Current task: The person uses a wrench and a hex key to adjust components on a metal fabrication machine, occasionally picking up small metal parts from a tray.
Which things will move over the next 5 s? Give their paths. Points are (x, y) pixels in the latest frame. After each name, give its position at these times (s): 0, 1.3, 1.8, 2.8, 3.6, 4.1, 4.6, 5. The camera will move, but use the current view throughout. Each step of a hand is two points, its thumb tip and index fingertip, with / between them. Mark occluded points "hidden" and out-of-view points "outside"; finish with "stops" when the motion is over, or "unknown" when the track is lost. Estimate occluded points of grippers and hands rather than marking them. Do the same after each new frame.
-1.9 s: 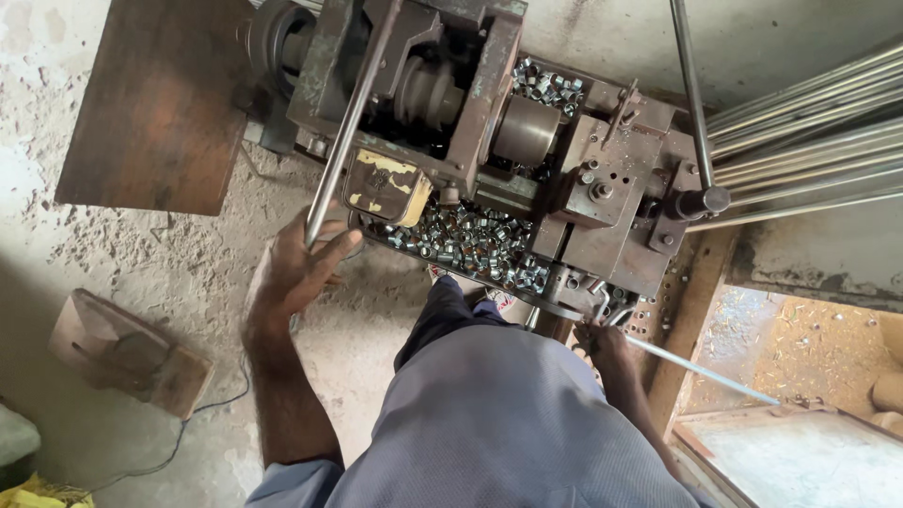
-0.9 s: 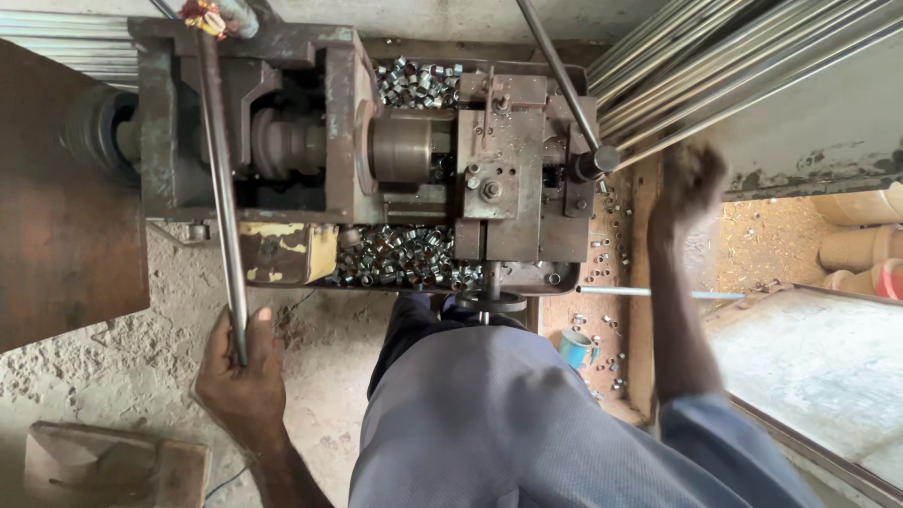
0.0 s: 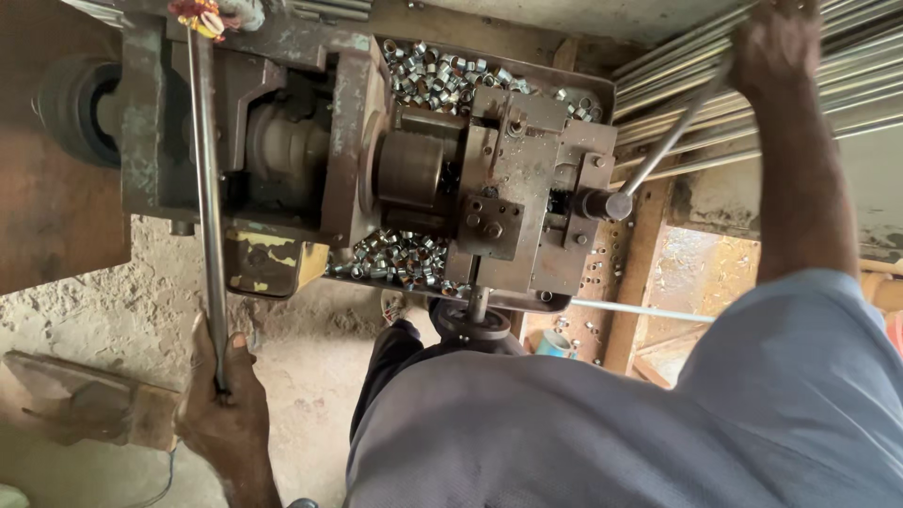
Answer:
long steel lever with knob end: (210, 212) (162, 283) (153, 267) hidden hidden hidden (192, 256) (192, 256)
dark steel feed lever with round hub: (684, 120) (605, 320) (595, 331) hidden hidden hidden (627, 325) (626, 306)
left hand: (238, 340)/(198, 322) (200, 382)/(148, 329) (191, 391)/(168, 343) outside outside outside outside (262, 482)/(263, 462)
right hand: (737, 42)/(758, 53) (623, 362)/(622, 382) (606, 357)/(611, 368) (664, 400)/(649, 418) (729, 438)/(713, 456) (719, 438)/(708, 455) (647, 388)/(655, 405) (637, 352)/(648, 372)

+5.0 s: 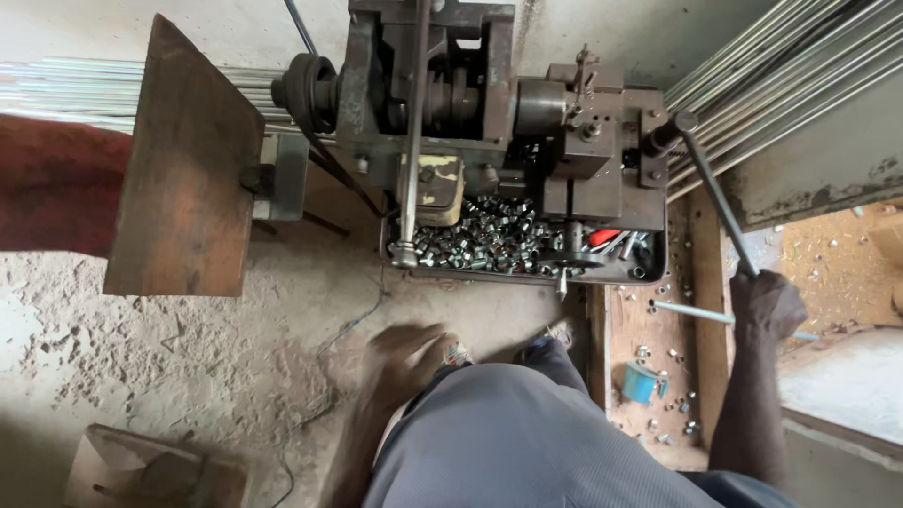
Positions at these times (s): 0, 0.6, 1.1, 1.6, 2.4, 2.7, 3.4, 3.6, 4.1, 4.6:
long steel lever with knob end: (415, 127) (415, 127) (434, 124) (426, 123) (425, 130) (420, 120) (455, 116) (443, 120) (409, 137) (381, 137)
dark steel feed lever with round hub: (720, 205) (735, 226) (731, 245) (715, 236) (707, 188) (687, 155) (733, 175) (721, 181) (745, 262) (745, 262)
metal handwheel with crank handle: (569, 262) (569, 262) (569, 262) (569, 262) (569, 262) (569, 262) (569, 262) (569, 262) (569, 262) (592, 276)
left hand: (448, 341)/(445, 327) (440, 242)/(404, 207) (428, 221)/(411, 215) (418, 228)/(415, 221) (416, 243)/(421, 236) (412, 240)/(415, 236) (437, 227)/(441, 224) (432, 234)/(436, 230) (382, 240)/(384, 228) (301, 219)/(299, 217)
right hand: (736, 264)/(752, 285) (755, 279)/(763, 295) (739, 244)/(760, 268) (673, 152)/(717, 113) (680, 125)/(695, 122) (674, 128)/(665, 124) (713, 144)/(707, 152) (703, 132)/(704, 130) (688, 200)/(708, 186) (581, 290)/(575, 296)

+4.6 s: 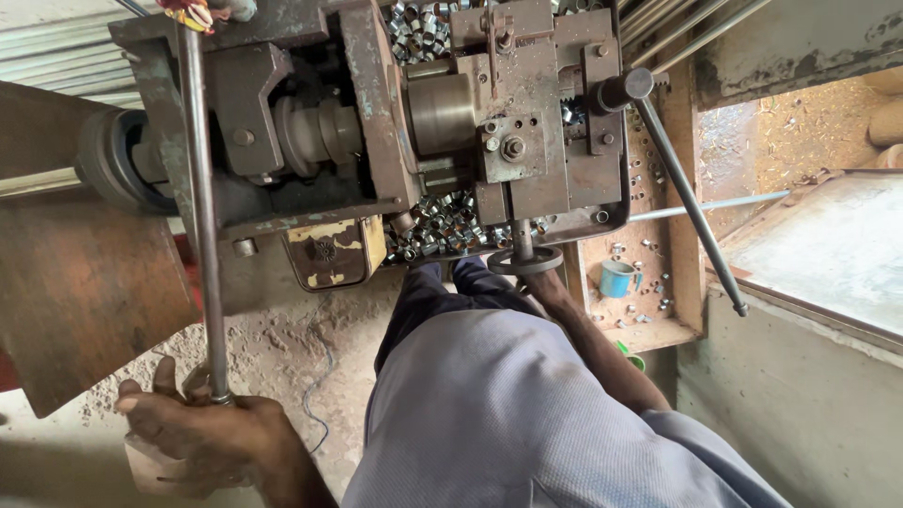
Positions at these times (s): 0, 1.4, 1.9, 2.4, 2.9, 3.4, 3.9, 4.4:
long steel lever with knob end: (205, 219) (211, 227) (209, 227) (176, 220) (166, 222) (147, 210) (144, 226) (157, 220)
left hand: (130, 407)/(135, 382) (137, 433)/(159, 408) (159, 398)/(173, 373) (104, 432)/(53, 407) (43, 413)/(47, 396) (105, 377)/(40, 386) (8, 424)/(47, 403) (31, 403)/(76, 396)
right hand: (519, 262)/(515, 264) (499, 271)/(491, 264) (501, 274)/(494, 267) (496, 273)/(495, 269) (480, 275)/(494, 279) (546, 279)/(538, 283) (540, 282)/(531, 292) (503, 273)/(496, 266)

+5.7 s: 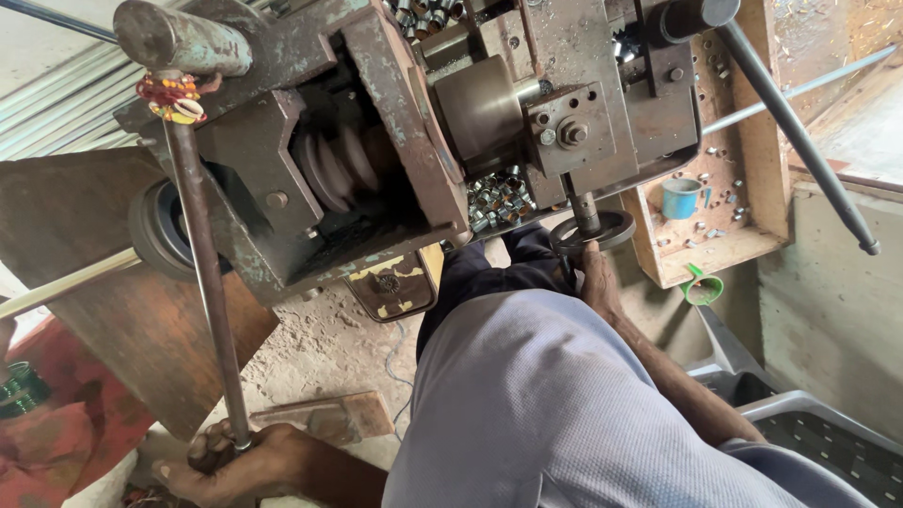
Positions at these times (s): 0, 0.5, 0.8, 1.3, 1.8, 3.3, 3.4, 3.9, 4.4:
long steel lever with knob end: (210, 282) (205, 284) (205, 286) (206, 285) (215, 281) (264, 276) (267, 274) (275, 298) (290, 311)
left hand: (159, 467)/(192, 459) (162, 466)/(195, 457) (159, 470)/(195, 458) (161, 469)/(194, 458) (175, 470)/(204, 456) (299, 428)/(282, 415) (301, 427)/(283, 415) (335, 411)/(305, 399) (334, 401)/(304, 380)
right hand: (595, 244)/(566, 249) (608, 238)/(574, 243) (615, 237)/(578, 241) (600, 239)/(566, 261) (598, 261)/(581, 270) (583, 229)/(574, 230) (590, 228)/(580, 230) (559, 247)/(560, 235) (623, 310)/(624, 295)

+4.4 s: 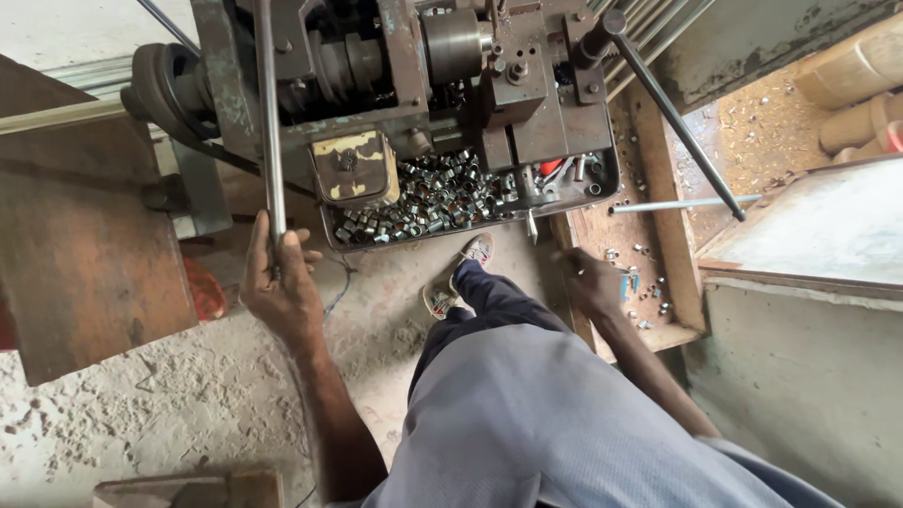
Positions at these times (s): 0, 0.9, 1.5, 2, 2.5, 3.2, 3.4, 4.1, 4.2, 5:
long steel lever with knob end: (271, 120) (259, 66) (271, 92) (264, 99) (266, 92) (246, 93) (258, 70) (245, 102) (247, 105) (266, 133)
dark steel feed lever with round hub: (679, 124) (702, 51) outside outside outside stops
small shiny metal ring: hidden hidden (509, 36) (509, 36) (506, 37) outside outside (686, 6) (675, 20) hidden
left hand: (287, 234)/(262, 213) (286, 214)/(267, 205) (309, 218)/(304, 230) (303, 213)/(285, 222) (301, 200)/(281, 207) (296, 237)/(278, 235) (304, 212)/(289, 220) (302, 244)/(291, 248) (299, 238)/(291, 249) (307, 232)/(293, 239)
right hand: (562, 264)/(563, 255) (749, 27)/(749, 60) unknown

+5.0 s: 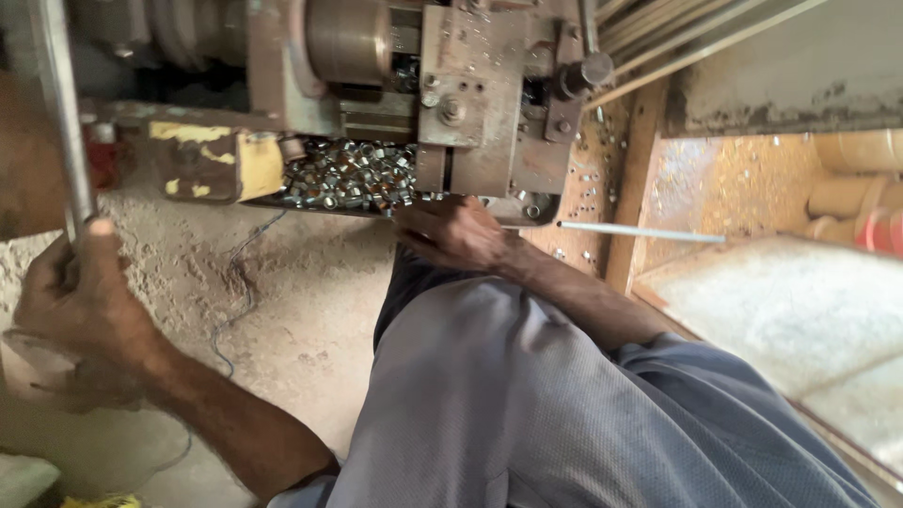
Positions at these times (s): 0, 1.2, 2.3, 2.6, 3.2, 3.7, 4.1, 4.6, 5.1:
long steel lever with knob end: (65, 106) (88, 195) (71, 89) stops
silver open-ended wrench: hidden hidden (432, 180) (408, 132) (415, 158) (416, 126) (415, 128) (415, 120) (463, 142)
left hand: (106, 235)/(93, 234) (49, 272)/(84, 271) (411, 146)/(407, 120) (416, 101)/(410, 79) (414, 113)/(428, 97) (427, 93)/(426, 80) (433, 85)/(431, 84) (435, 85)/(428, 92) (428, 78)/(419, 98)
right hand: (414, 232)/(407, 215) (504, 186)/(495, 200) (413, 216)/(410, 223) (369, 174)/(361, 165) (399, 198)/(390, 177) (378, 185)/(375, 173) (373, 174)/(364, 161) (414, 149)/(372, 137) (469, 148)/(448, 157)

